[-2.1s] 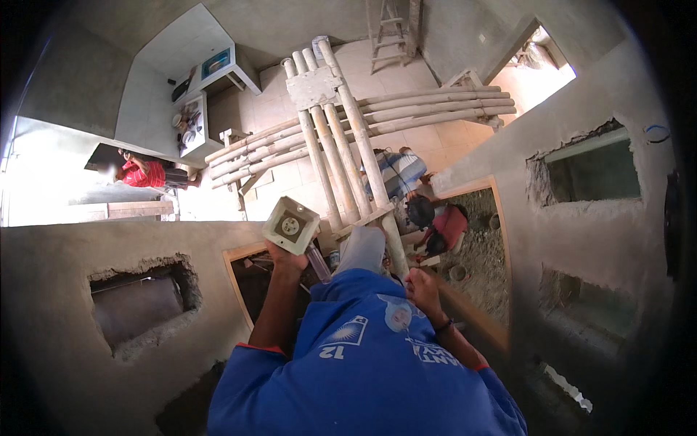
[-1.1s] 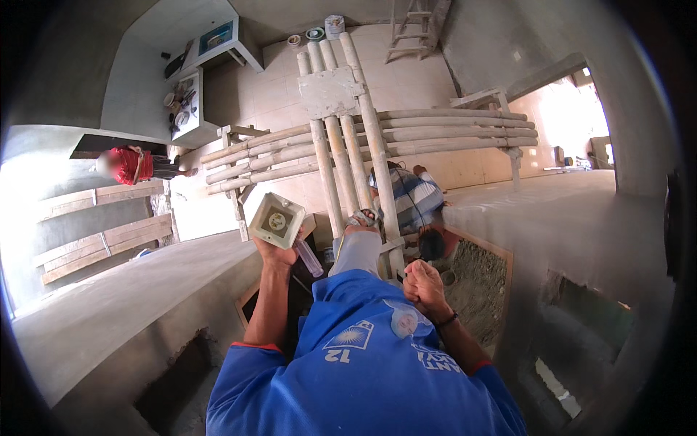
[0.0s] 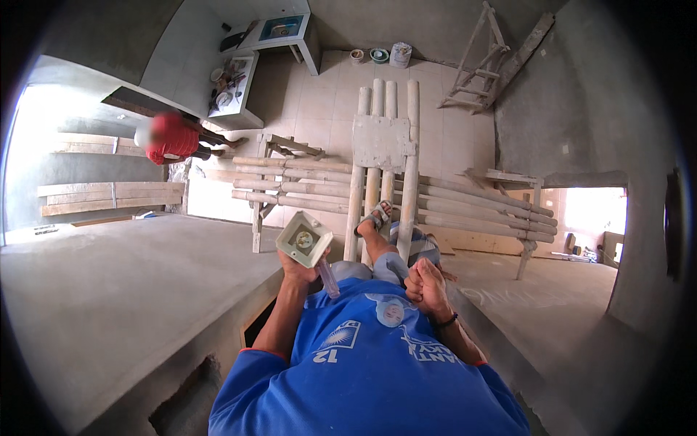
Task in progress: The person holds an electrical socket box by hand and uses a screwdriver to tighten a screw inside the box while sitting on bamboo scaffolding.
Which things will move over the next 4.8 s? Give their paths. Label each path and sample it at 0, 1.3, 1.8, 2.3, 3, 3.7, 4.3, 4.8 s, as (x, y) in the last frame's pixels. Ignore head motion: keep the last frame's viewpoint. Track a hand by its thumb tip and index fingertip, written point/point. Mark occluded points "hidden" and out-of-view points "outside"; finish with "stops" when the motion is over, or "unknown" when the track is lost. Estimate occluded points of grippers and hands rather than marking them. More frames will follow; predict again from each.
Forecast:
cream square socket box: (304, 240) (358, 120) (353, 111) (350, 109) (352, 113) (381, 123) (391, 134) (387, 136)
screwdriver with translucent purple handle: (327, 276) (347, 149) (336, 137) (324, 132) (324, 136) (359, 143) (375, 150) (374, 151)
left hand: (280, 232)/(309, 224) (347, 105)/(368, 109) (346, 96)/(364, 102) (349, 94)/(359, 101) (351, 99)/(361, 105) (378, 111)/(391, 118) (389, 122)/(398, 128) (386, 125)/(393, 131)
right hand: (425, 261)/(417, 270) (366, 111)/(374, 113) (348, 103)/(360, 101) (346, 100)/(357, 98) (349, 107)/(355, 99) (381, 119)/(385, 111) (394, 132)/(394, 127) (391, 134)/(391, 131)

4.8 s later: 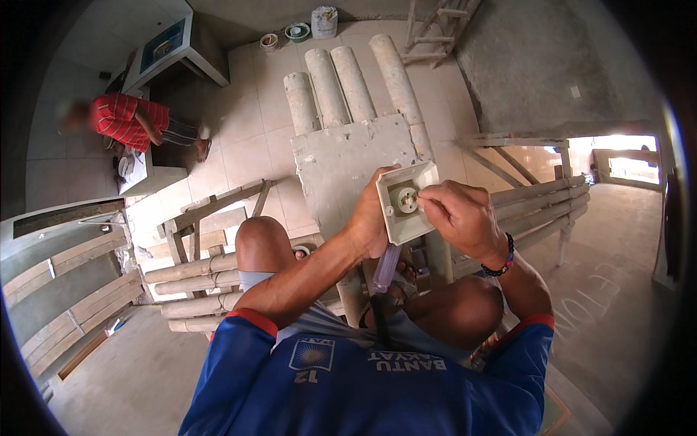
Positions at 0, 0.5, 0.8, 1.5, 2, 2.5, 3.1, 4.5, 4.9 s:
cream square socket box: (408, 202) (392, 192) (384, 186) (384, 186) (380, 189) (383, 192) (396, 201) (394, 193) (391, 192)
screwdriver with translucent purple handle: (387, 266) (389, 254) (389, 245) (388, 247) (385, 257) (381, 257) (373, 261) (380, 255) (380, 254)
left hand: (393, 166)/(419, 179) (369, 162)/(399, 169) (352, 161)/(386, 160) (354, 159)/(389, 162) (356, 163)/(390, 164) (362, 162)/(397, 165) (378, 166)/(413, 174) (378, 160)/(408, 172) (374, 160)/(403, 168)
right hand: (425, 200)/(427, 194) (405, 191)/(409, 187) (398, 180)/(398, 175) (400, 186)/(400, 176) (398, 198)/(398, 190) (401, 198)/(402, 192) (415, 205)/(411, 195) (413, 198)/(411, 187) (407, 192)/(409, 185)

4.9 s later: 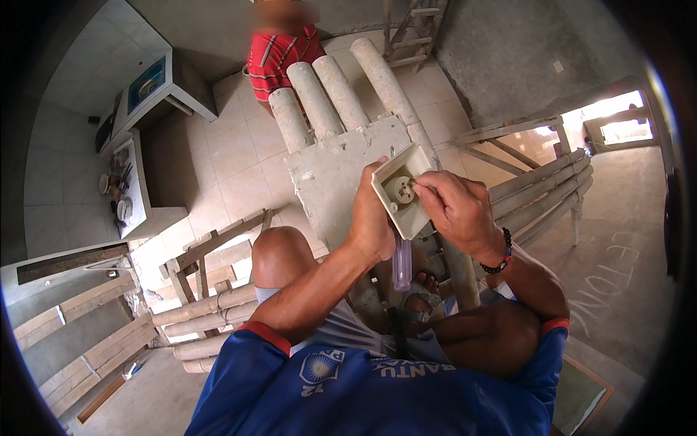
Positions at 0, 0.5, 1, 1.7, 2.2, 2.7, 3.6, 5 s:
cream square socket box: (403, 192) (401, 186) (389, 186) (387, 155) hidden hidden (413, 191) (395, 170)
screwdriver with translucent purple handle: (402, 264) (402, 247) (388, 245) hidden hidden hidden (408, 251) hidden
left hand: (379, 159)/(412, 163) (369, 161)/(393, 166) (360, 161)/(383, 164) (369, 149)/(383, 152) (392, 152)/(404, 156) (400, 155)/(410, 152) (380, 165)/(401, 166) (383, 154)/(394, 163)
right hand: (422, 188)/(424, 178) (417, 182)/(416, 180) (405, 185)/(403, 183) (402, 175)/(405, 174) (409, 177)/(414, 177) (411, 180)/(412, 180) (422, 192)/(422, 187) (409, 178)/(410, 175)

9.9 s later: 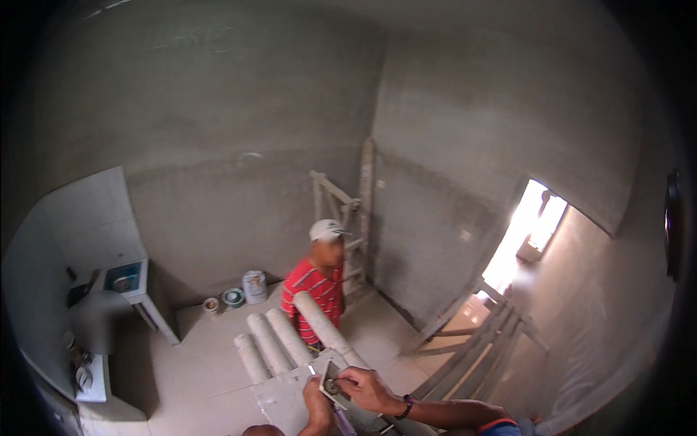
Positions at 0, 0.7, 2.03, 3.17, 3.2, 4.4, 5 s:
cream square socket box: (332, 385) (325, 382) (300, 391) (340, 381) (347, 378) (415, 371) (419, 373)
left hand: (315, 377)/(328, 377) (306, 375)/(316, 376) (277, 385)/(268, 376) (326, 372)/(335, 369) (334, 368)/(340, 365) (409, 369)/(407, 358) (408, 369)/(410, 358)
right hand: (340, 383)/(339, 381) (331, 379)/(327, 379) (296, 384)/(296, 391) (352, 377)/(349, 376) (357, 372)/(353, 373) (425, 379)/(418, 376) (425, 376)/(418, 376)

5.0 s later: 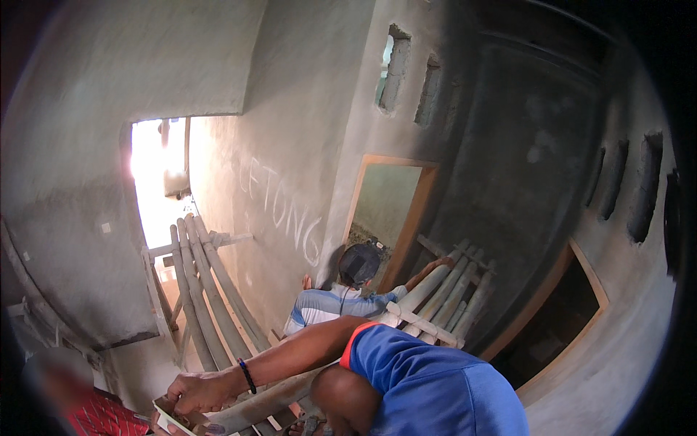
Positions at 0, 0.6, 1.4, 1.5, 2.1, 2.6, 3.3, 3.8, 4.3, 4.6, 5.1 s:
cream square socket box: (174, 415) (168, 416) (170, 417) (173, 416) (173, 422) (173, 424) (173, 421) (171, 423) (164, 426) (164, 425) (168, 415)
left hand: (166, 429)/(154, 414) (163, 430)/(152, 415) (161, 425)/(158, 405) (164, 424)/(165, 403) (162, 433)/(149, 417) (163, 434)/(151, 418) (163, 429)/(151, 416) (161, 431)/(149, 416) (147, 428)/(145, 408) (145, 431)/(146, 408) (147, 422)/(150, 405)

